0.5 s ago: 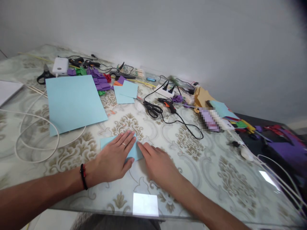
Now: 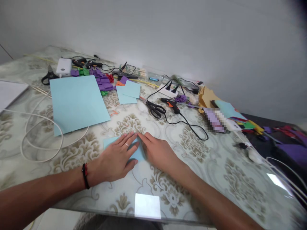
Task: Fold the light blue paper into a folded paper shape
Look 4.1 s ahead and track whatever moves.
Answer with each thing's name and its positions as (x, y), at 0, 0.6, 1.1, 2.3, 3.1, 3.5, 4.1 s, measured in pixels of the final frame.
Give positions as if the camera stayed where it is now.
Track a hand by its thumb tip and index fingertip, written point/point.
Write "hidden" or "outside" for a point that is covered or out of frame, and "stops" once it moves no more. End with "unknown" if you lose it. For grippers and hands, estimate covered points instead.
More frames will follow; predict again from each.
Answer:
folded light blue paper: (125, 149) (132, 166) (132, 161) (131, 159) (130, 158) (132, 158) (134, 157)
left hand: (137, 161)/(140, 146) (132, 172)/(142, 181) (136, 165)/(143, 156) (138, 170)/(142, 155) (137, 169)/(140, 156) (132, 166)/(136, 157) (135, 166)/(144, 155)
right hand: (148, 146)/(138, 134) (155, 171)/(139, 159) (157, 184)/(145, 173) (152, 174)/(145, 161) (150, 166)/(142, 151) (150, 161)/(140, 150) (154, 162)/(143, 156)

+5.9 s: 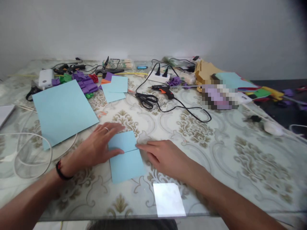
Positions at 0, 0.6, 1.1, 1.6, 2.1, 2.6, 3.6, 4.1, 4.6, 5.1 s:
folded light blue paper: (126, 156) (126, 163) (131, 150) (130, 139) (132, 139) (130, 141) (125, 152) (140, 167) (131, 144) (129, 140)
left hand: (123, 152)/(127, 130) (118, 150)/(124, 128) (125, 145)/(121, 134) (122, 143)/(123, 143) (118, 137)/(114, 148) (121, 140)/(117, 148) (125, 153)/(122, 153) (110, 140)/(127, 133) (119, 136)/(117, 126) (116, 132)/(112, 119)
right hand: (146, 151)/(135, 148) (138, 150)/(140, 146) (140, 141)/(147, 147) (141, 139)/(149, 146) (143, 136)/(151, 146) (142, 138)/(150, 147) (135, 152)/(145, 153) (147, 145)/(146, 143) (146, 145)/(138, 136) (148, 146)/(137, 137)

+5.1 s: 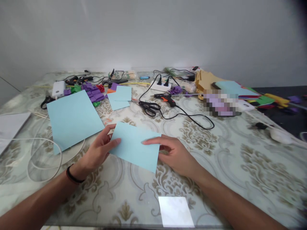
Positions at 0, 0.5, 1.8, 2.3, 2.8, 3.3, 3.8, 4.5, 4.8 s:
folded light blue paper: (135, 146) (138, 144) (136, 135) (136, 131) (136, 132) (136, 130) (137, 139) (137, 146) (136, 147)
left hand: (122, 138)/(119, 126) (123, 158)/(127, 134) (120, 141)/(121, 130) (120, 140)/(121, 136) (120, 138)/(120, 132) (115, 134)/(117, 131) (123, 147)/(119, 145) (130, 162)/(134, 155) (122, 148)/(128, 145)
right hand: (152, 152)/(142, 143) (156, 149)/(151, 142) (157, 144)/(151, 138) (158, 136)/(151, 136) (160, 135)/(156, 143) (160, 134)/(160, 135) (153, 150)/(149, 142) (150, 163)/(141, 153) (149, 161)/(141, 154)

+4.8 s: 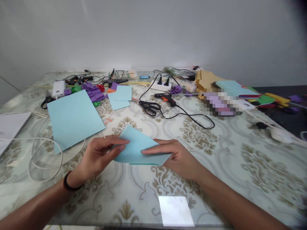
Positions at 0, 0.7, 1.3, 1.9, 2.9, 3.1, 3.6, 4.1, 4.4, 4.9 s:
folded light blue paper: (137, 147) (140, 142) (140, 140) (144, 155) (143, 161) (142, 158) (143, 165) (162, 164) (201, 122) (135, 108)
left hand: (123, 148)/(129, 144) (129, 158)/(130, 140) (128, 153)/(126, 138) (129, 163)/(133, 160) (132, 166)/(138, 164) (128, 159)/(135, 161) (133, 171)/(143, 164) (164, 165)/(179, 161) (171, 125)/(194, 138) (130, 87)/(137, 92)
right hand: (150, 160)/(141, 153) (155, 141)/(157, 154) (154, 141)/(155, 150) (152, 157)/(152, 148) (155, 159)/(157, 156) (153, 154)/(156, 157) (150, 158)/(155, 154) (173, 155)/(175, 154) unknown

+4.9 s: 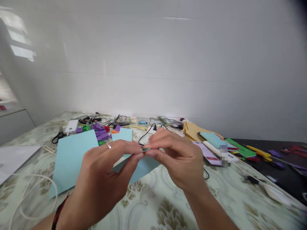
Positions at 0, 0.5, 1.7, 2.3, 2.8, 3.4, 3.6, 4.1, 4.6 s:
folded light blue paper: (142, 164) (149, 156) (149, 136) (132, 120) (139, 135) (136, 153) (143, 166) (156, 184) (150, 141)
left hand: (140, 152)/(143, 155) (150, 152)/(152, 136) (144, 140)/(137, 135) (123, 117)/(118, 111) (106, 127)/(108, 108) (133, 142)/(139, 133) (136, 145)/(143, 134) (139, 156)/(141, 153) (119, 129)/(115, 129)
right hand: (144, 149)/(145, 148) (155, 136)/(156, 140) (151, 125)/(151, 129) (155, 132)/(156, 114) (160, 126)/(159, 124) (145, 133)/(140, 136) (142, 140)/(137, 144) (137, 151)/(142, 145) (180, 124)/(157, 126)

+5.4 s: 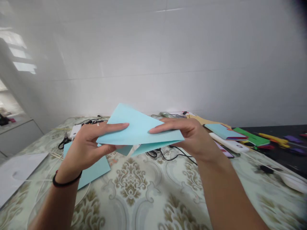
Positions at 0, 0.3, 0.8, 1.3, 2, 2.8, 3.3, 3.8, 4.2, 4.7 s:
folded light blue paper: (137, 130) (138, 123) (140, 117) (139, 115) (134, 118) (134, 115) (131, 120) (134, 120) (147, 154) (151, 161)
left hand: (121, 141)/(127, 126) (122, 136)/(128, 129) (113, 126)/(116, 122) (105, 122)/(111, 107) (121, 127)/(110, 136) (105, 118)/(109, 99) (119, 127)/(107, 133) (119, 129)/(111, 115) (122, 140)/(130, 136) (124, 141)/(130, 141)
right hand: (158, 138)/(151, 135) (159, 126)/(161, 139) (160, 121)/(165, 136) (159, 118)/(165, 133) (151, 121)/(154, 130) (156, 113)/(155, 112) (153, 116)/(152, 118) (149, 128)/(152, 117) (150, 141)/(145, 134) (151, 140)/(139, 139)

